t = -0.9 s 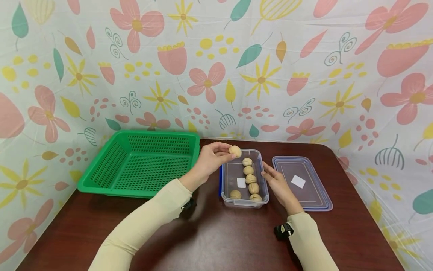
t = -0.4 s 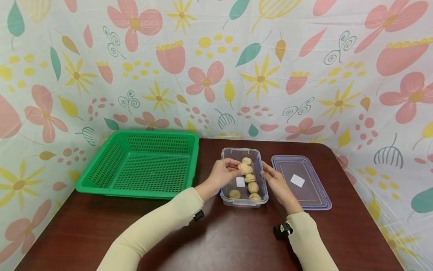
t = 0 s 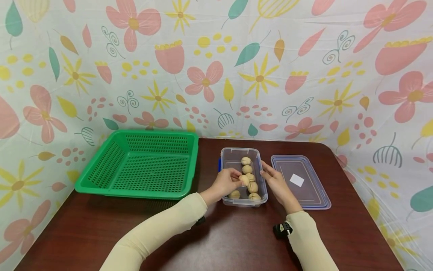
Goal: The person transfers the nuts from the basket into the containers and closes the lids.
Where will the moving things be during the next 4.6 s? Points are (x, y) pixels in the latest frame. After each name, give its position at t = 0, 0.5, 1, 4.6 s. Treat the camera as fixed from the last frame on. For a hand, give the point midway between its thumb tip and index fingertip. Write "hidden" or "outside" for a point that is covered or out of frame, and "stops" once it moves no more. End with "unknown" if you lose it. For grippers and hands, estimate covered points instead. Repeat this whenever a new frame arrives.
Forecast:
light tan walnut: (244, 180) (245, 191) stops
clear plastic lid with blue rim: (300, 181) (300, 181) (300, 181) (273, 156)
left hand: (250, 181) (251, 180) (268, 177) (267, 172)
right hand: (268, 166) (268, 166) (278, 162) (299, 160)

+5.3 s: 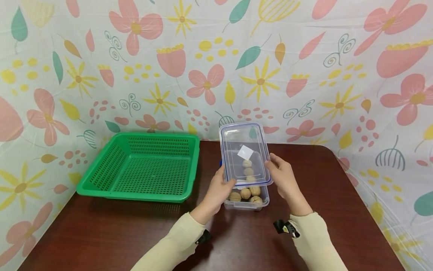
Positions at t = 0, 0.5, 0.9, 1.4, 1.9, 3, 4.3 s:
clear plastic lid with blue rim: (246, 154) (248, 146) (247, 145) (253, 152) (252, 167) (245, 176) (244, 177)
left hand: (236, 172) (232, 159) (231, 156) (230, 159) (232, 162) (233, 166) (228, 171)
right hand: (276, 158) (279, 149) (281, 146) (288, 146) (280, 153) unknown

